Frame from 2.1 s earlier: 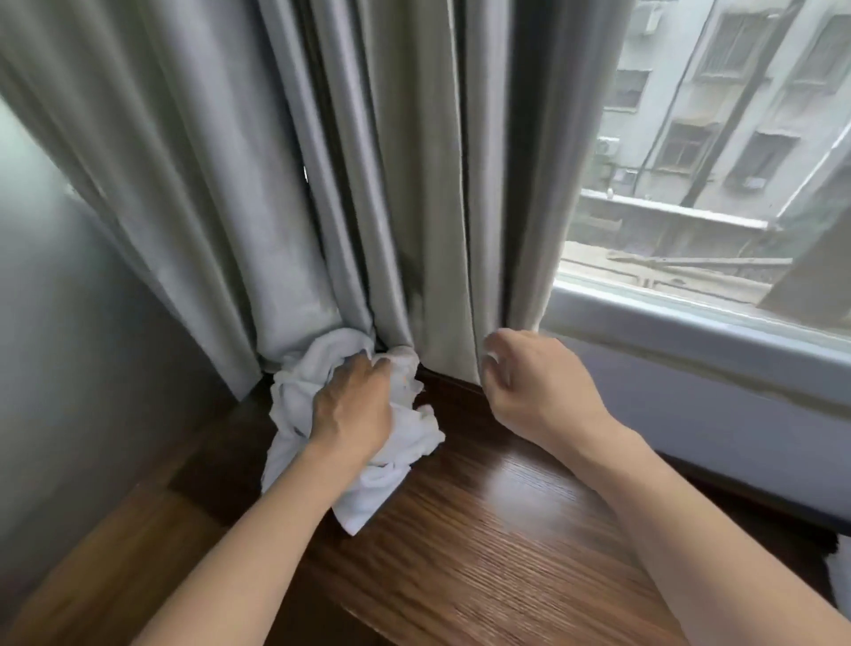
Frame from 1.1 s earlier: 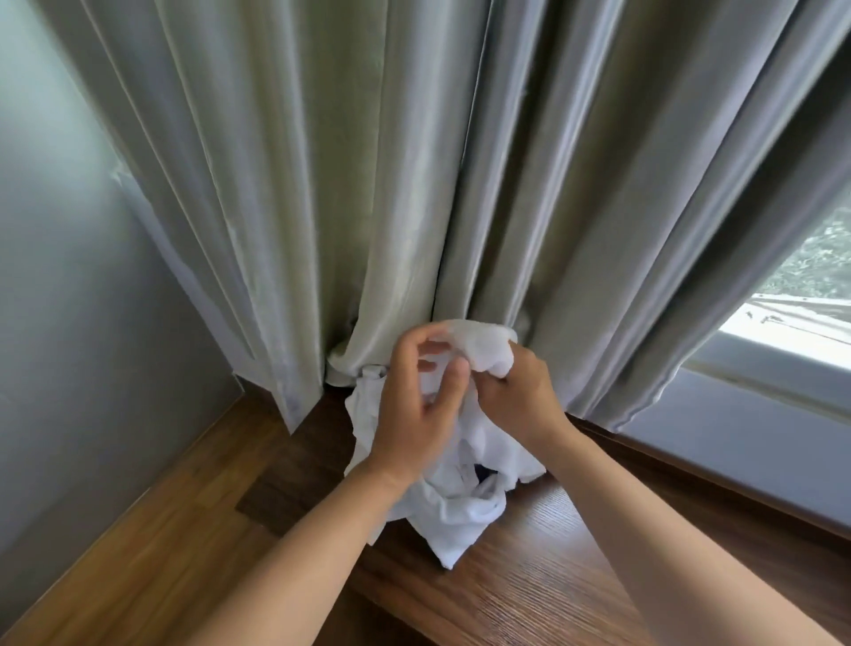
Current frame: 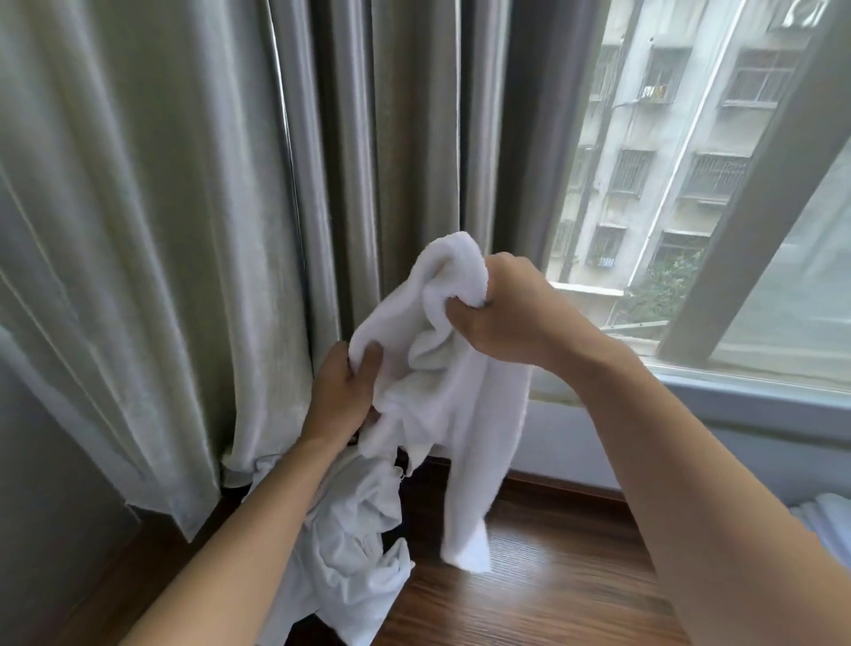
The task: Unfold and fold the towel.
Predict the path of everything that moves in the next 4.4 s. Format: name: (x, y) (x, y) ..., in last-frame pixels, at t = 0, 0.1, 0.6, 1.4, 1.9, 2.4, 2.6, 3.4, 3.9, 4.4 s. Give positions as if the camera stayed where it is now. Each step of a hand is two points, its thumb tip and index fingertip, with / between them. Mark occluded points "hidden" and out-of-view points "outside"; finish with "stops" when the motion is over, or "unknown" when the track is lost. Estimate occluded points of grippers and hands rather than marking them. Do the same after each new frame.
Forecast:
white hand towel: (445, 373) (461, 378) (555, 384) (700, 460) (677, 416) (637, 375) (619, 349) (723, 436) outside (583, 636)
left hand: (375, 342)/(376, 365) (370, 316)/(371, 338) (605, 213)/(561, 213) (693, 495)/(647, 450) (559, 314)/(534, 302) (546, 185)/(546, 191) (540, 122)/(538, 133) (527, 298)/(531, 319) (468, 638)/outside (494, 514)/(491, 535)
right hand: (460, 301)/(478, 320) (502, 304)/(513, 326) (649, 430)/(640, 424) (744, 248)/(728, 259) outside/(826, 232) outside outside outside outside (687, 564)/(681, 584)

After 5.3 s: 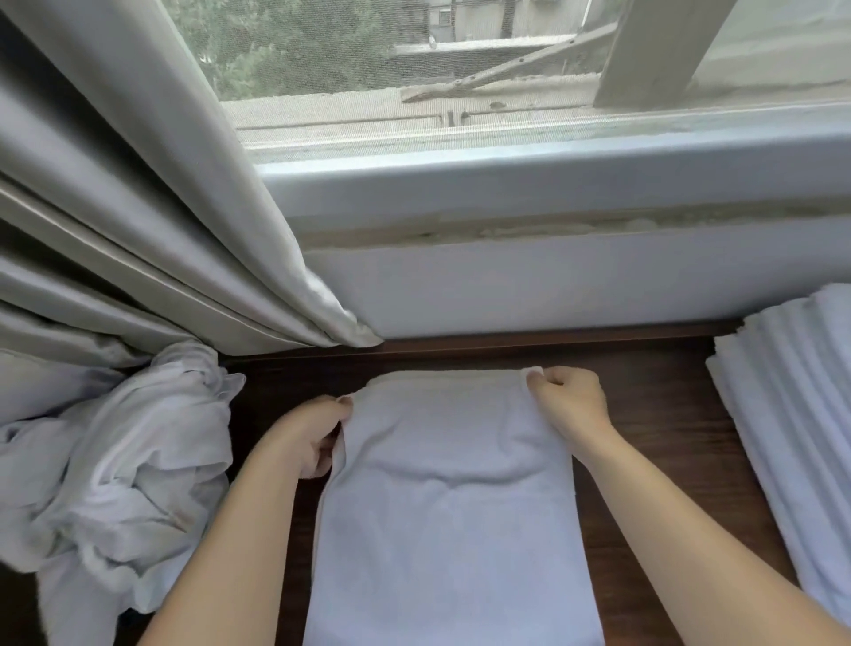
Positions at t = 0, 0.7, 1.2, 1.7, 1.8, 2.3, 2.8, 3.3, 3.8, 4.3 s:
white hand towel: (452, 519) (450, 512) (467, 549) (462, 496) (455, 513) outside outside (470, 545) stops
left hand: (349, 406)/(354, 415) (315, 392)/(310, 387) (248, 436)/(233, 429) (155, 350)/(120, 341) (145, 359)/(107, 364) outside (297, 619)/(292, 592) (351, 461)/(342, 442) (440, 525)/(443, 491) (425, 537)/(388, 463)
right hand: (534, 372)/(548, 400) (560, 375)/(558, 370) (672, 403)/(679, 391) (814, 307)/(818, 279) (818, 318)/outside outside (648, 644)/(635, 641) (593, 486)/(586, 488) (500, 517)/(506, 478) (532, 542)/(542, 479)

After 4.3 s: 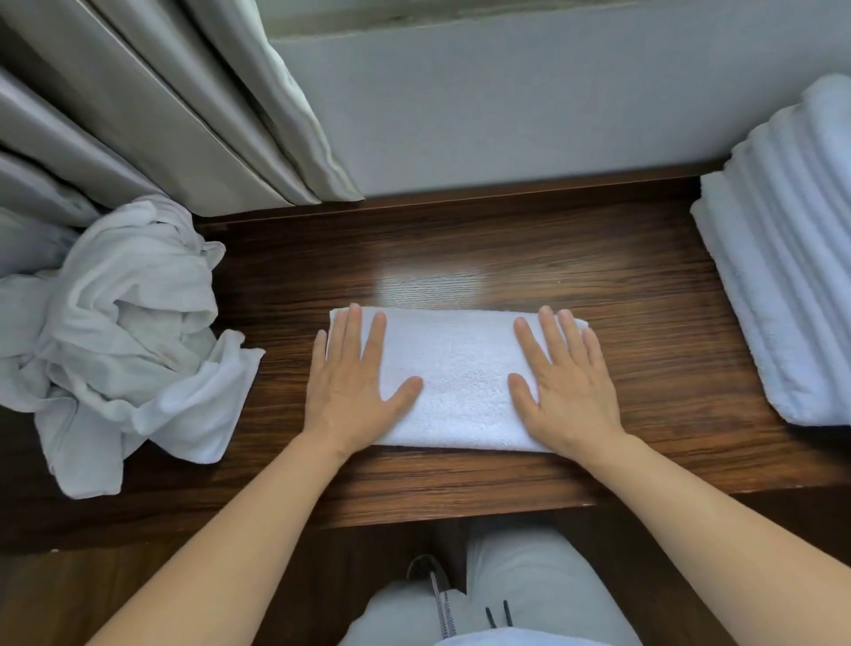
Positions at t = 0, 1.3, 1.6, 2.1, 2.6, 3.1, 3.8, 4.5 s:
white hand towel: (459, 380) (560, 243) (702, 208) (787, 289) (747, 330) (755, 311) (813, 209) (813, 209)
left hand: (414, 375)/(375, 315) (445, 142)/(447, 124) outside outside outside outside outside (241, 123)/(207, 145)
right hand: (516, 375)/(526, 321) outside outside outside outside outside outside (386, 85)/(379, 86)

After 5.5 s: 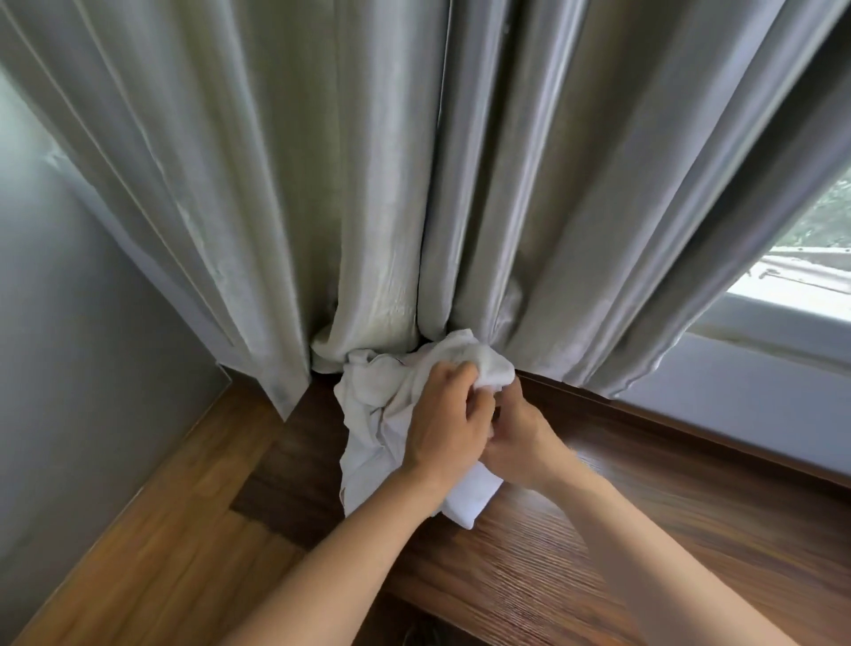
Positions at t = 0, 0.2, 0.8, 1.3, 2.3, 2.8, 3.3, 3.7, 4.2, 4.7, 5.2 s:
white hand towel with frayed edges: (445, 406) (461, 417) (544, 363) (659, 361) outside outside outside outside outside outside (711, 592)
left hand: (482, 386)/(473, 399) (469, 397)/(467, 390) (412, 324)/(458, 350) (535, 259)/(547, 265) outside (831, 300)/(810, 301) outside outside outside (643, 570)/(643, 583) (603, 443)/(601, 456)
right hand: (460, 434)/(481, 394) (484, 387)/(486, 381) (549, 287)/(531, 297) (733, 388)/(700, 368) outside outside unknown

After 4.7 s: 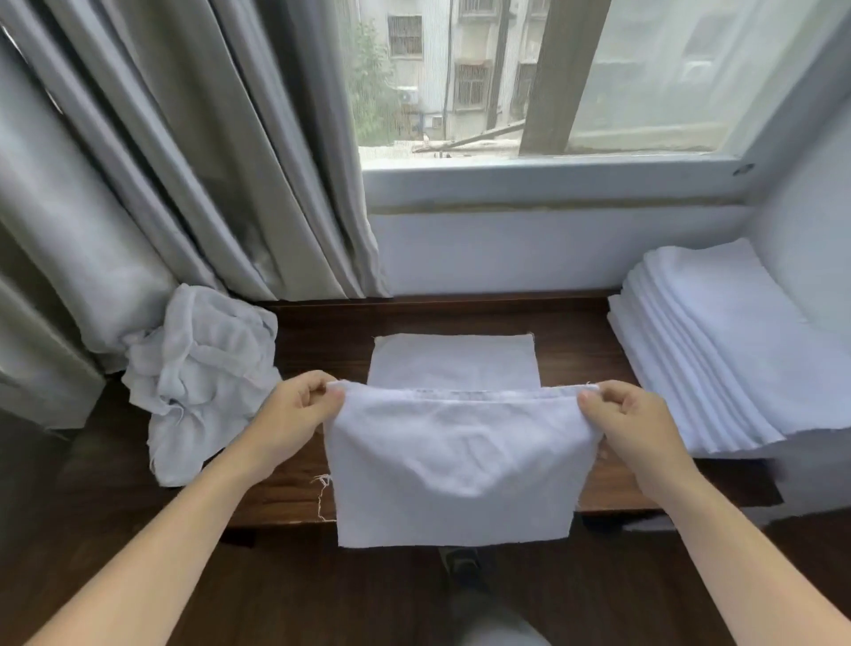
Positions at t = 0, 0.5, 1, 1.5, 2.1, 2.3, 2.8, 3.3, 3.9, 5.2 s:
white hand towel with frayed edges: (456, 446) (456, 416) (456, 420) (460, 409) (463, 367) (459, 349) (447, 262) (441, 431) (444, 399) (447, 404)
left hand: (345, 386)/(352, 397) (384, 333)/(386, 343) (390, 336)/(389, 345) (379, 326)/(383, 328) (345, 312)/(348, 309) (333, 297)/(342, 290) (298, 229)/(309, 229) (335, 474)/(343, 475) (351, 353)/(352, 346) (405, 387)/(380, 354)
right hand: (580, 392)/(569, 401) (530, 335)/(529, 345) (524, 337)/(524, 340) (535, 325)/(535, 325) (571, 291)/(567, 290) (578, 267)/(574, 269) (588, 213)/(585, 209) (549, 477)/(542, 474) (528, 355)/(525, 358) (495, 391)/(501, 358)

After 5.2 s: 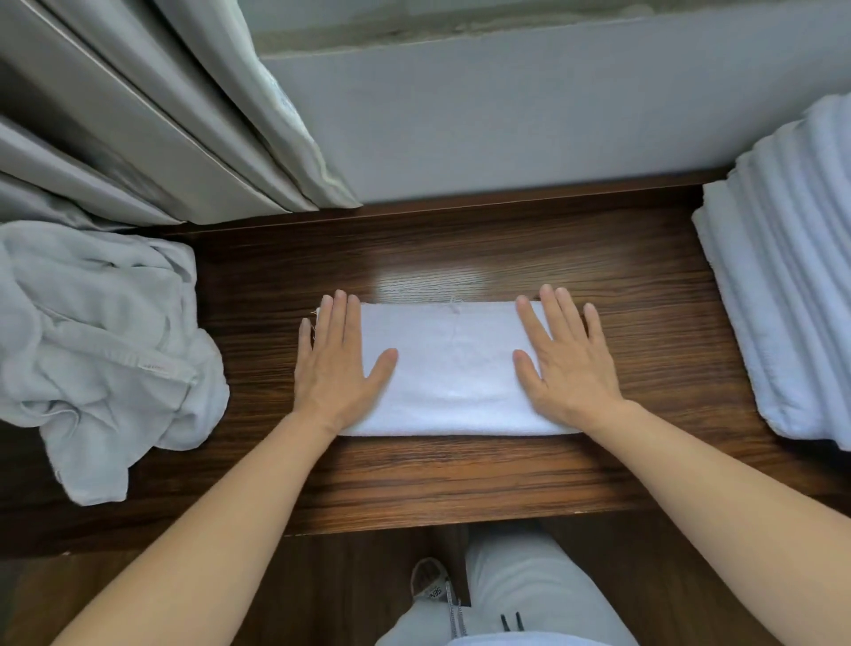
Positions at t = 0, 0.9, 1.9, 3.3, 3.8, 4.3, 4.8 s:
white hand towel with frayed edges: (449, 369) (446, 363) hidden outside outside outside outside
left hand: (388, 349)/(349, 299) (323, 320)/(322, 310) outside outside outside outside outside
right hand: (519, 349)/(528, 296) (566, 327)/(572, 324) outside outside outside outside outside

